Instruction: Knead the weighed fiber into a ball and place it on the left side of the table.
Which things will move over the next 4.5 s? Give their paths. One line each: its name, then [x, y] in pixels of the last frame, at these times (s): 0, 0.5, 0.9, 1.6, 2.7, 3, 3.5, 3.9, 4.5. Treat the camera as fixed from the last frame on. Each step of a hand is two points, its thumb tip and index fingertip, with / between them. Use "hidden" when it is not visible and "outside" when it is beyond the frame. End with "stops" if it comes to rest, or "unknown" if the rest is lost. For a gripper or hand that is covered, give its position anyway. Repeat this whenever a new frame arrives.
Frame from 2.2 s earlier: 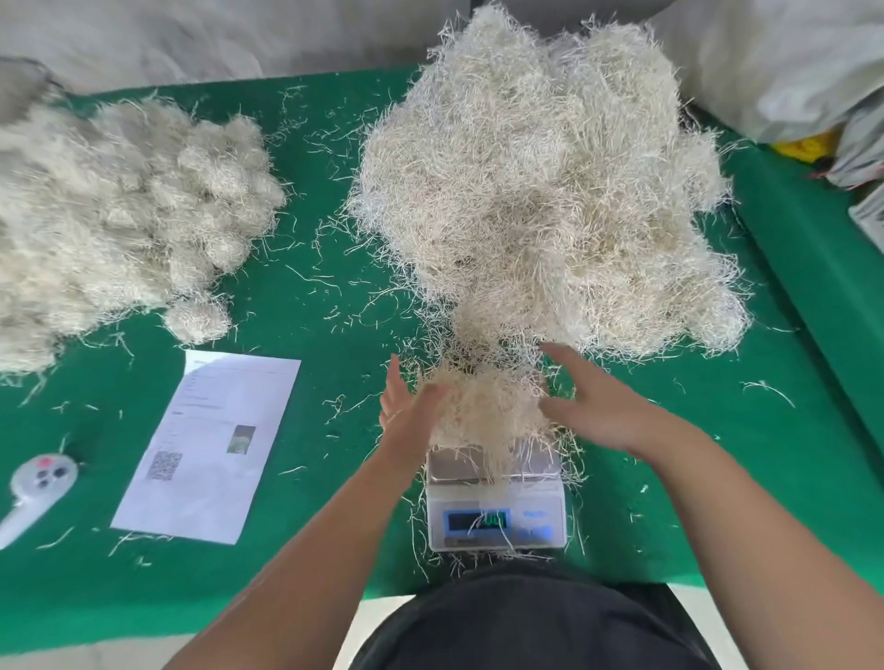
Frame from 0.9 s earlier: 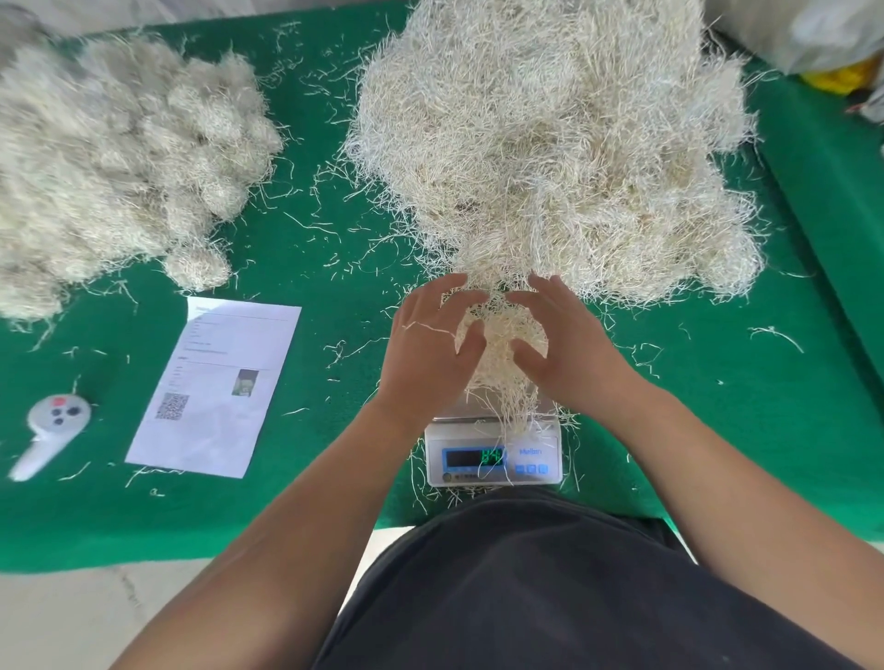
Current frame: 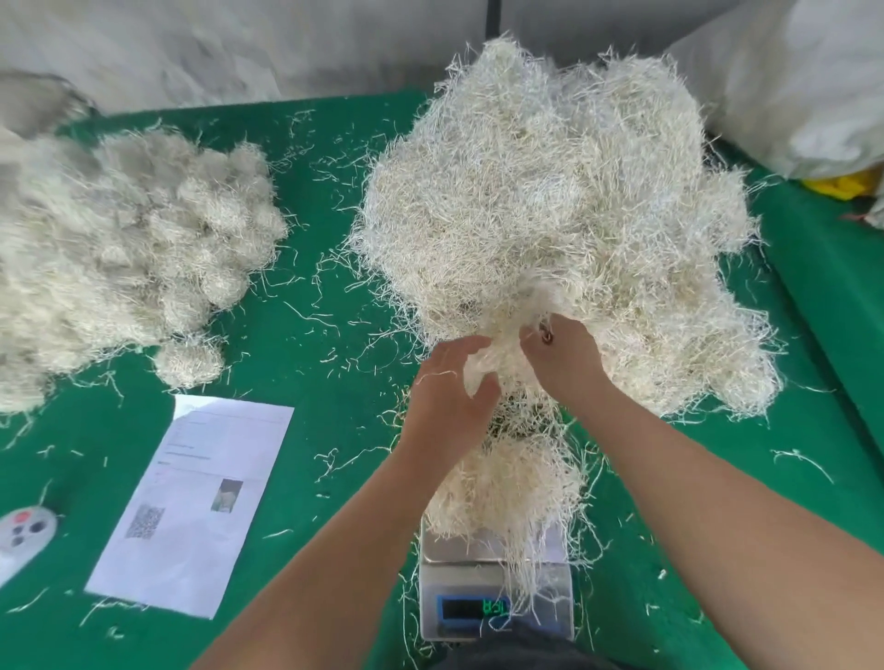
first clump of pale fiber: [506, 490] [506, 490] [506, 490] [506, 490] [506, 490] [506, 490] [506, 490] [506, 490] [485, 466]
loose tuft of pale fiber: [514, 338] [530, 304] [469, 269] [419, 316] [503, 329] [489, 327] [493, 330] [522, 332] [521, 331]
left hand: [495, 376]/[490, 336] [516, 325]/[516, 289] [459, 221]/[470, 231] [461, 291]/[447, 294] [438, 354]/[445, 334] [458, 322]/[484, 325] [502, 366]/[499, 347] [475, 407]/[489, 416] [449, 436]/[457, 422]
right hand: [530, 328]/[539, 351] [536, 352]/[578, 287] [578, 320]/[563, 302] [509, 371]/[504, 295] [619, 295]/[598, 288] [532, 338]/[525, 307] [536, 332]/[524, 310] [588, 286]/[576, 263] [623, 233]/[624, 240]

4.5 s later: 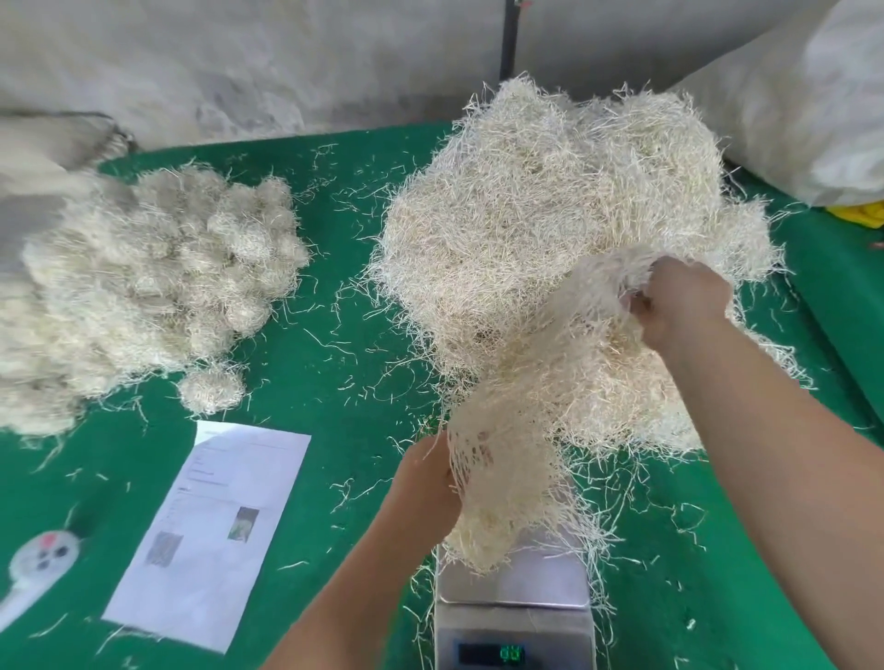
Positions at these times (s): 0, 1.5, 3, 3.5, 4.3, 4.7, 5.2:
first clump of pale fiber: [503, 504] [508, 535] [524, 535] [502, 522] [522, 306] [582, 247] [603, 282]
left hand: [466, 473]/[474, 458] [517, 548]/[471, 457] [495, 512]/[501, 474] [503, 478]/[478, 472] [460, 209]/[482, 200] [521, 142]/[586, 219] [559, 208]/[527, 124]
right hand: [642, 268]/[643, 275] [523, 531]/[528, 474] [530, 538]/[531, 456] [513, 539]/[507, 503] [534, 235]/[625, 240] [506, 212]/[570, 114] [623, 145]/[572, 157]

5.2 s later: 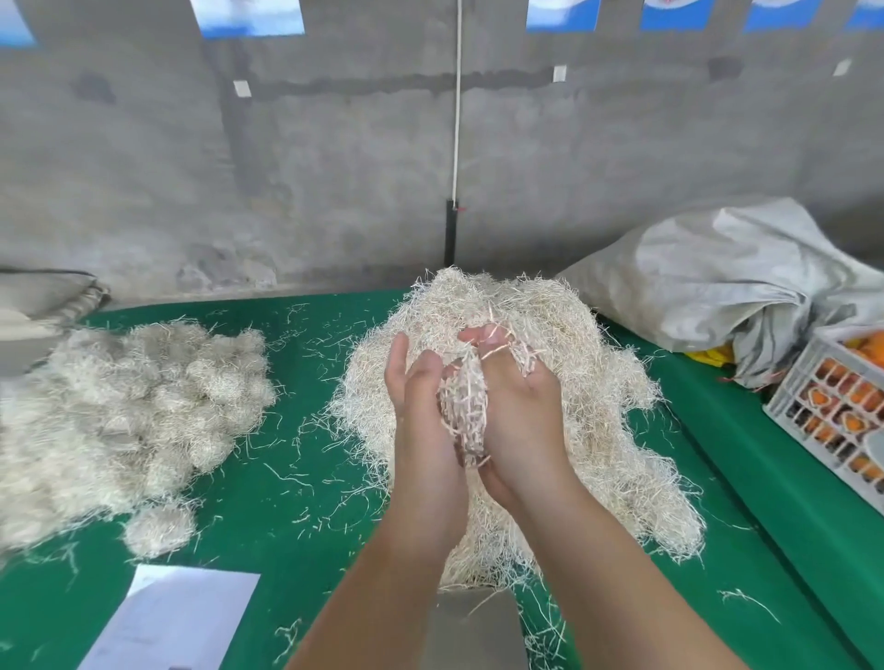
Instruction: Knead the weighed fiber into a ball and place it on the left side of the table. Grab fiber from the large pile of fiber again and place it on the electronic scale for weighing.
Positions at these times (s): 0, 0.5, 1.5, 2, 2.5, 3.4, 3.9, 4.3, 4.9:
first clump of pale fiber: [467, 398] [443, 413] [391, 414] [356, 422] [165, 488] stops
second clump of pale fiber: hidden hidden hidden hidden hidden [475, 438] [415, 417] [418, 474] [420, 430]
left hand: [442, 362]/[430, 321] [414, 346]/[449, 363] [354, 357]/[399, 373] [364, 414]/[348, 390] [179, 401]/[116, 359] [471, 482]/[440, 438] [419, 408]/[414, 413] [402, 460]/[398, 474] [440, 438]/[449, 439]
right hand: [476, 332]/[456, 335] [424, 386]/[456, 307] [401, 386]/[388, 352] [375, 376]/[370, 436] [367, 446]/[382, 420] [491, 470]/[502, 444] [472, 509]/[485, 455] [462, 525]/[467, 533] [453, 450]/[444, 436]

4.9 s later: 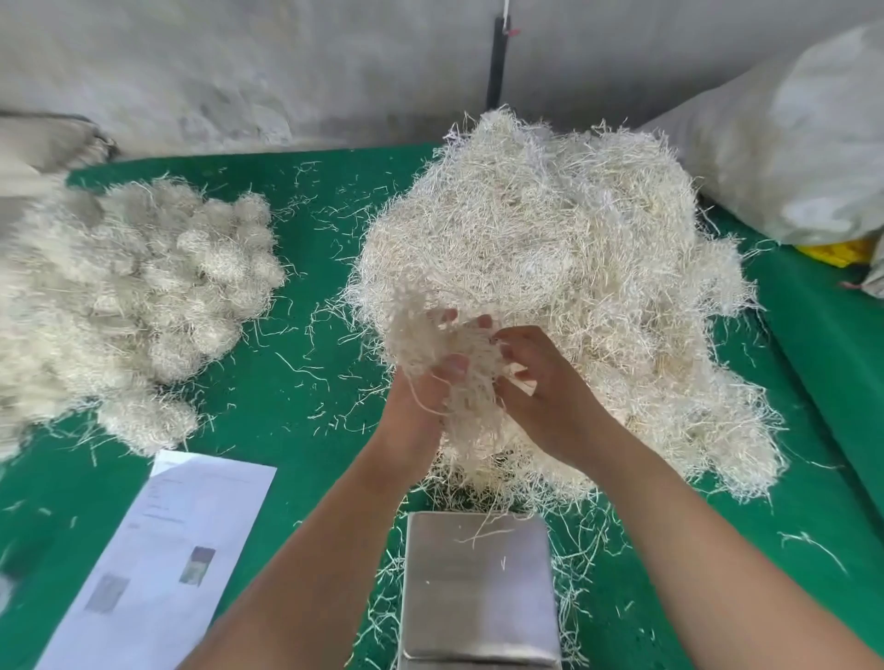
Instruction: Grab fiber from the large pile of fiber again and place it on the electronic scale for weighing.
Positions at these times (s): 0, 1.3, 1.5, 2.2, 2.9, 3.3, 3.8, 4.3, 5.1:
second clump of pale fiber: [449, 362] [404, 383] [466, 442] [483, 638] [483, 638] [483, 638] [459, 580] [385, 404] [369, 433]
left hand: [476, 367]/[488, 371] [441, 374]/[451, 369] [478, 419]/[514, 429] [422, 597]/[403, 541] [462, 620]/[473, 575] [455, 622]/[468, 579] [461, 518]/[477, 519] [395, 314]/[327, 205] [397, 265]/[419, 207]
right hand: [491, 377]/[481, 359] [560, 312]/[581, 274] [452, 473]/[480, 411] [503, 639]/[535, 504] outside/[500, 543] [465, 647]/[507, 521] [453, 565]/[443, 522] [404, 363]/[343, 258] [317, 374]/[414, 238]

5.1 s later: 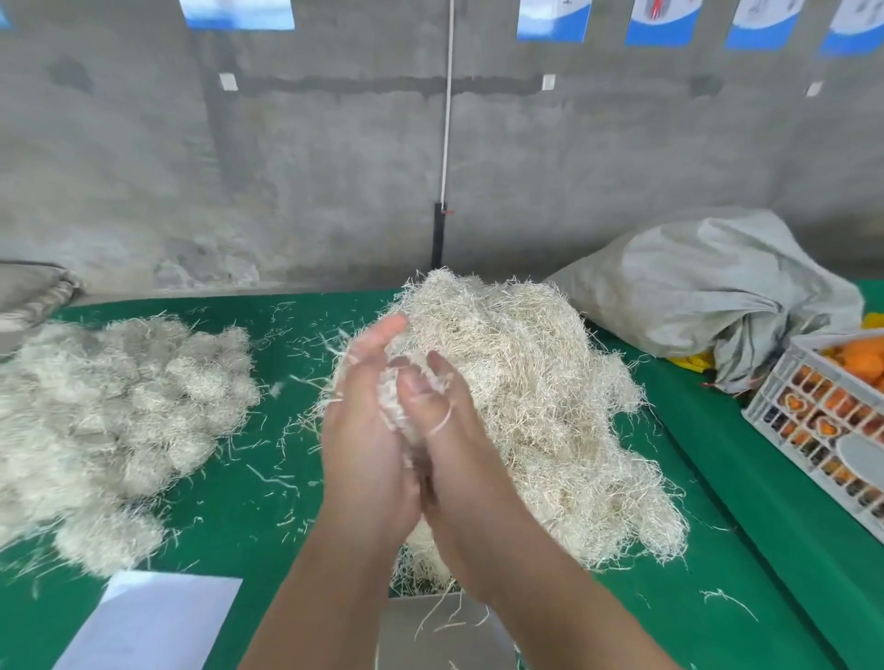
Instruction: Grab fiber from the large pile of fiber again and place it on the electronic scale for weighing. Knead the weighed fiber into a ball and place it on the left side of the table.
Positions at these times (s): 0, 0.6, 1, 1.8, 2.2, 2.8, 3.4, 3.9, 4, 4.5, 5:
second clump of pale fiber: [398, 398] [433, 423] [387, 417] [422, 440] [395, 450] [351, 475] [273, 461] [218, 452] stops
third clump of pale fiber: hidden hidden hidden hidden hidden hidden hidden [481, 525] [479, 516] [455, 433] [442, 405]
left hand: [397, 349]/[409, 323] [424, 400]/[451, 383] [328, 400]/[386, 352] [419, 405]/[467, 420] [371, 402]/[411, 420] [333, 444]/[354, 452] [269, 442]/[254, 387] [463, 546]/[455, 509] [470, 545]/[454, 490] [449, 424]/[452, 418] [405, 409]/[406, 375]
right hand: [381, 375]/[403, 338] [412, 390]/[405, 399] [400, 465]/[418, 378] [423, 393]/[412, 429] [406, 408]/[385, 398] [394, 421]/[384, 410] [413, 504]/[444, 457] [518, 527]/[512, 531] [504, 519]/[503, 516] [464, 493]/[473, 442] [489, 454]/[504, 417]

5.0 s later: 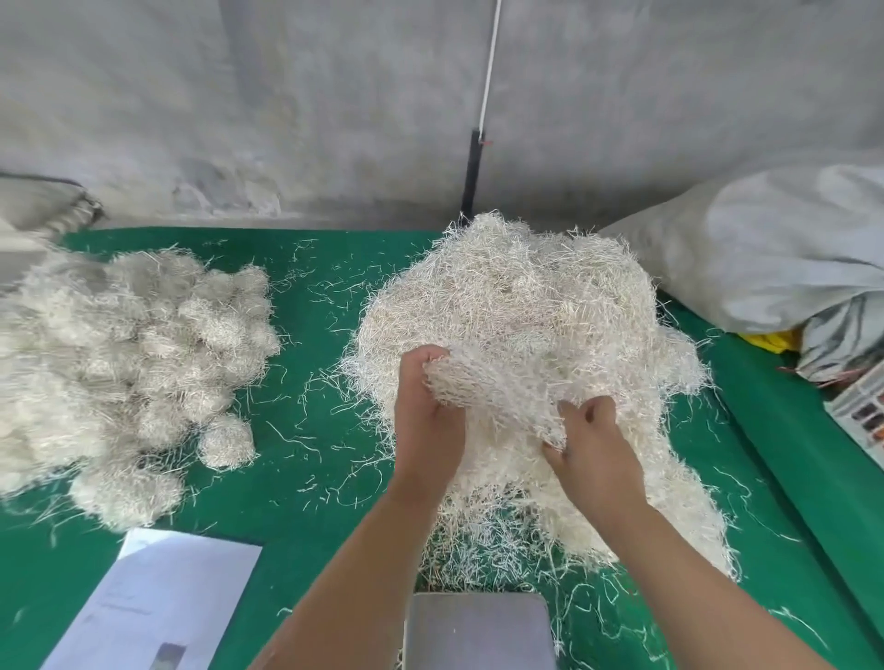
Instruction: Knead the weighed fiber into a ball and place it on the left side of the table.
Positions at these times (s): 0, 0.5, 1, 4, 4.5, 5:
third clump of pale fiber: [495, 390] [475, 377] [461, 380] hidden hidden [455, 469]
left hand: [452, 395]/[460, 359] [424, 399]/[426, 330] [447, 413]/[453, 408] unknown
right hand: [543, 447]/[563, 405] [557, 434]/[582, 364] [495, 436]/[500, 363] [458, 519]/[447, 485] [565, 393]/[579, 365] [441, 481]/[433, 464]

